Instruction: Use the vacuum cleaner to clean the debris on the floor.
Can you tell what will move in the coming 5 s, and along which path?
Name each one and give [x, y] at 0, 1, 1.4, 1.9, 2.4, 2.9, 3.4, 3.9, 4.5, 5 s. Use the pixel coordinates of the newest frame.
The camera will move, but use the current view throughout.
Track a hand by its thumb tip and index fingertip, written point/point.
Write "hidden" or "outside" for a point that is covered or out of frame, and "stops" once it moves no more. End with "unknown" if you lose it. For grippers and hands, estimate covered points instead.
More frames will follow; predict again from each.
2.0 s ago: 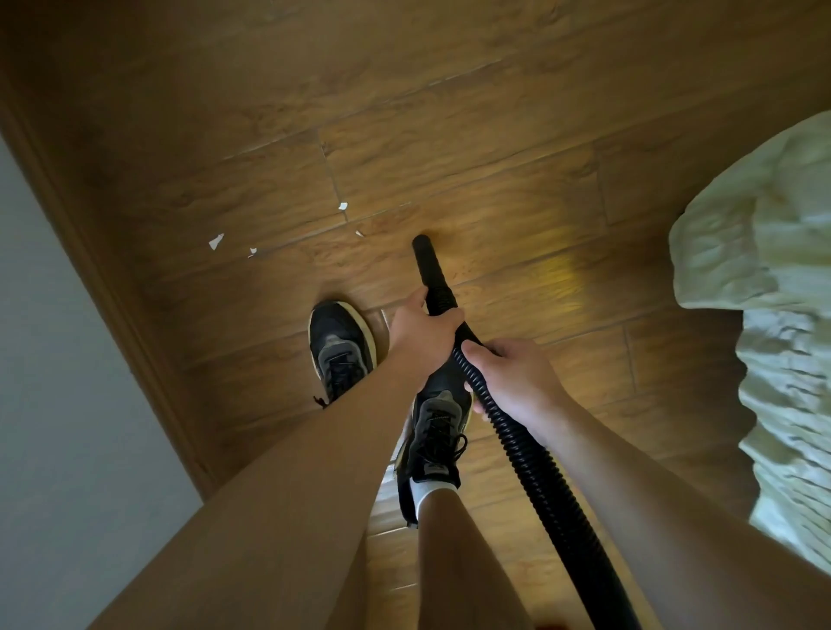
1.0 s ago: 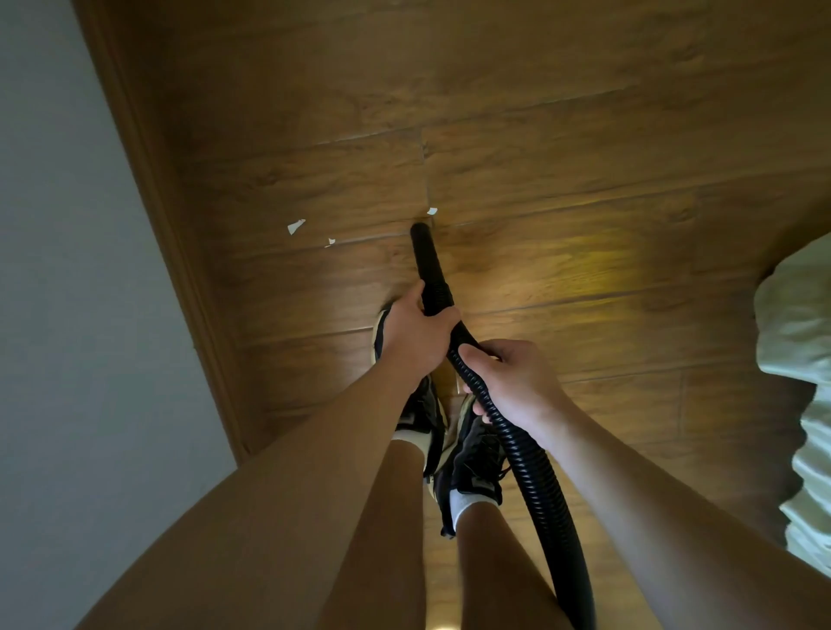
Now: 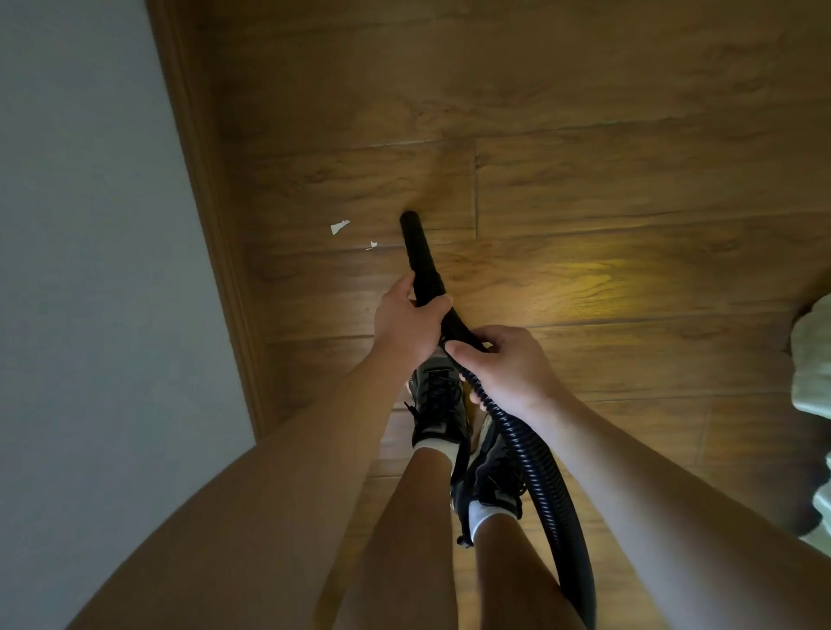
black ribbed vacuum hose: [478, 387] [441, 390] [429, 382] [407, 415] [419, 468] [414, 547] [401, 608] outside outside outside
left hand: [446, 295]/[431, 272] [389, 304]/[380, 287] [373, 291]/[359, 274] [349, 313]/[329, 290] [360, 378]/[341, 354] [337, 460]/[324, 432] [370, 533]/[339, 503] [383, 588]/[358, 553] outside/[357, 627] outside
right hand: [451, 340]/[452, 353] [401, 349]/[417, 372] [384, 334]/[400, 360] [356, 358]/[376, 383] [377, 430]/[398, 445] [351, 511]/[372, 525] [369, 588]/[365, 606] outside outside outside

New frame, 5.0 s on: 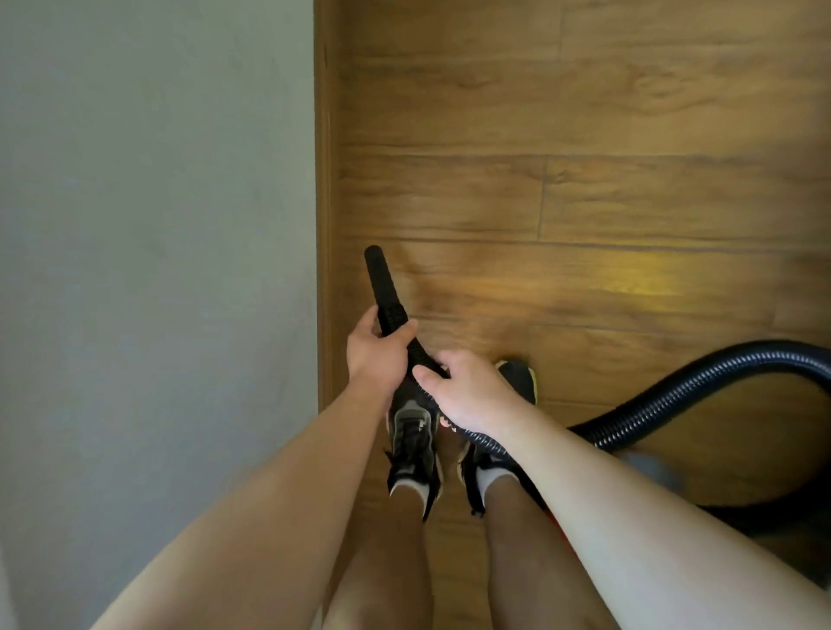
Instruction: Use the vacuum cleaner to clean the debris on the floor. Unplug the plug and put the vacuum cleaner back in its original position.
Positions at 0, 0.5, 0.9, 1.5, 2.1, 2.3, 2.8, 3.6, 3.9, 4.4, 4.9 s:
black ribbed vacuum hose: [483, 442] [578, 490] [561, 520] [575, 531] [587, 510] [594, 496] [584, 515] [574, 495] [576, 489] [582, 492] [586, 495]
left hand: [411, 320]/[383, 302] [398, 390]/[384, 370] [377, 445]/[353, 416] [393, 488]/[365, 453] [414, 510]/[385, 471] [421, 515]/[393, 476] [435, 524]/[410, 484] [437, 506]/[411, 469] [437, 500]/[414, 463] [447, 502]/[422, 464] [449, 507]/[422, 469]
right hand: [416, 363]/[416, 378] [395, 436]/[399, 445] [377, 496]/[387, 507] [389, 546]/[393, 541] [438, 578]/[448, 541] [467, 587]/[479, 552] [533, 613]/[556, 590] [559, 589]/[589, 601] [556, 585]/[586, 601] [556, 593]/[586, 603] [546, 600]/[572, 604]

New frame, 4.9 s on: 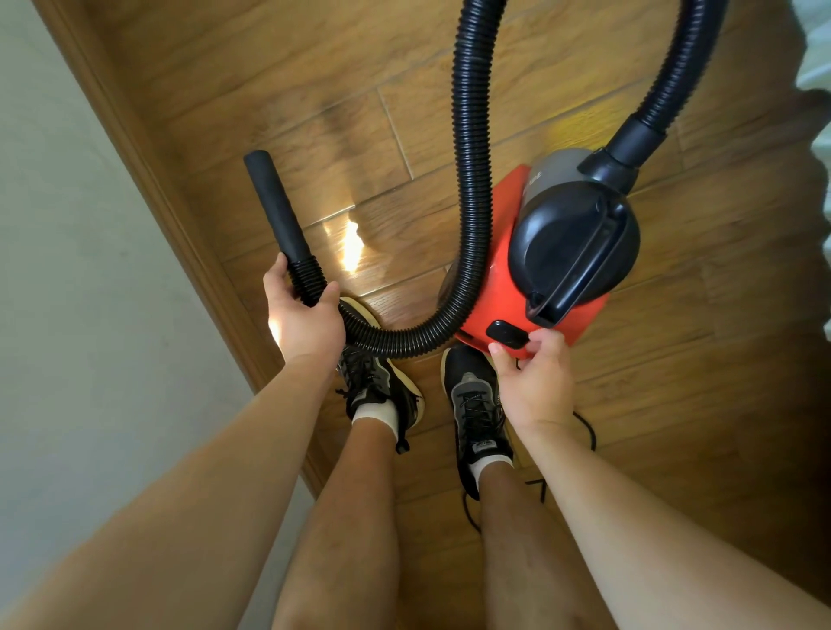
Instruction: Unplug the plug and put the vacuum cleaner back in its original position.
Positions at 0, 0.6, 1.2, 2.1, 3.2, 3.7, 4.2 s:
black ribbed vacuum hose: [474, 195] [484, 178] [487, 131] outside stops
left hand: [330, 286]/[281, 256] [324, 288]/[268, 261] [288, 269]/[231, 246] [265, 270]/[197, 262] [146, 125]/[145, 62] outside outside
right hand: [492, 345]/[524, 338] [453, 314]/[484, 288] [410, 263]/[424, 221] [347, 220]/[352, 177] [389, 102]/[420, 34] [597, 5]/outside outside

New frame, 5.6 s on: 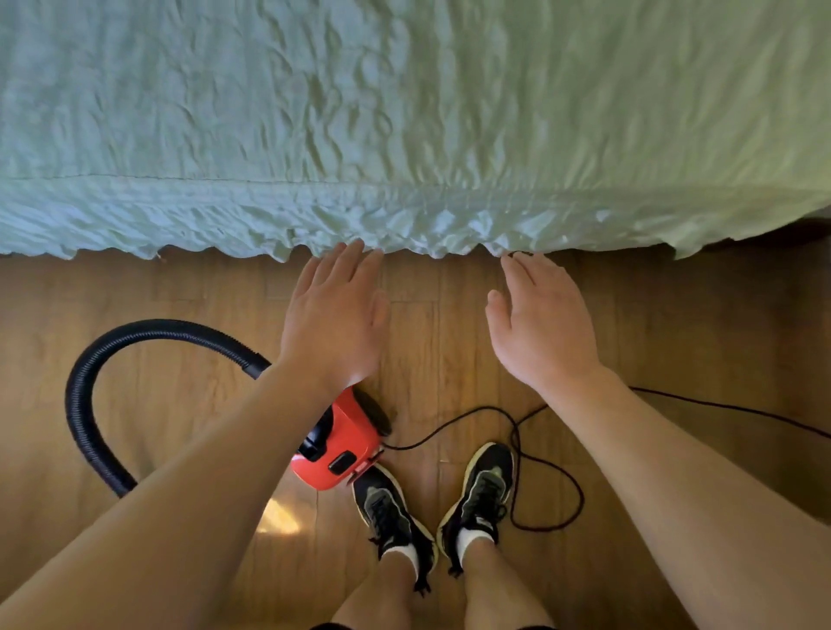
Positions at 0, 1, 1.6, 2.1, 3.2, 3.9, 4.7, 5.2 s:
black power cord with plug: [517, 426] [517, 426] [517, 426] [517, 426] [517, 426] [517, 426] outside outside
left hand: [377, 291]/[372, 242] [648, 292]/[650, 255] outside outside outside outside outside outside
right hand: [496, 292]/[510, 261] [775, 355]/[789, 330] outside outside outside outside outside outside

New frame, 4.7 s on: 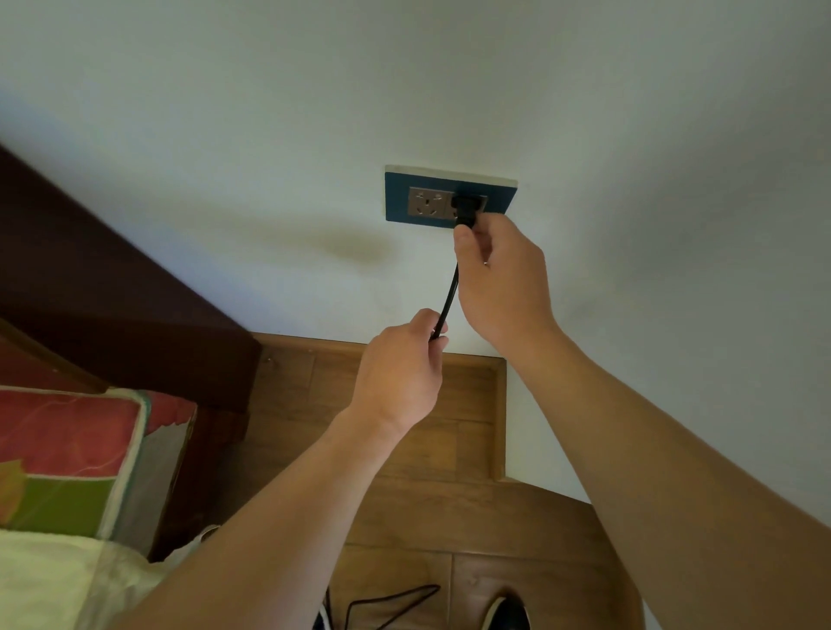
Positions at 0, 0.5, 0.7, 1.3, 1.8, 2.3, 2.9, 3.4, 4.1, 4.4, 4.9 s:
black power cord with plug: [454, 279] [455, 284] [458, 288] [440, 387] [440, 408] [457, 423] [426, 434] [335, 528] outside outside outside
left hand: [442, 330]/[439, 328] [439, 340]/[442, 344] [443, 345]/[446, 347] [416, 459]/[421, 465] [407, 487]/[412, 470] [429, 497]/[433, 478] [408, 511]/[410, 489] [330, 614]/[335, 591] outside outside outside
right hand: [462, 226]/[457, 230] [461, 222]/[457, 226] [461, 225]/[457, 225] [440, 359]/[428, 374] [441, 383]/[434, 387] [462, 403]/[457, 399] [425, 419]/[420, 415] [313, 527]/[312, 520] outside outside outside

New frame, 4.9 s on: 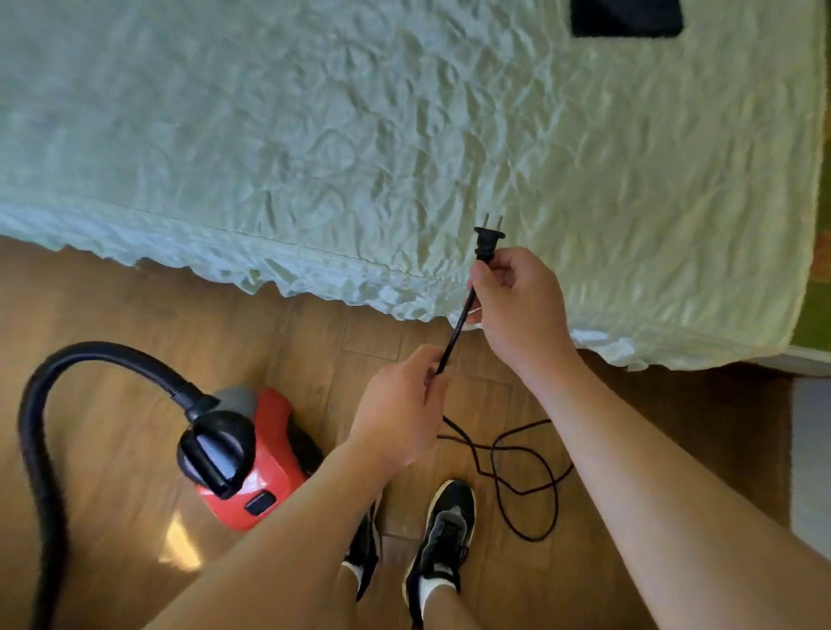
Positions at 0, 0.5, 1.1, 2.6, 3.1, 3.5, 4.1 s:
black power cord with plug: [470, 299] [277, 345] [133, 466] [200, 463] stops
left hand: [446, 369]/[452, 357] [291, 416]/[294, 401] [161, 527]/[168, 506] [220, 500]/[230, 501] [221, 496]/[228, 502] [183, 497]/[180, 488] [141, 432]/[112, 397]
right hand: [474, 259]/[472, 268] [257, 314]/[258, 324] [106, 451]/[115, 445] [186, 446]/[183, 440] [193, 452]/[187, 430] [196, 453]/[187, 424] [197, 452]/[194, 453]

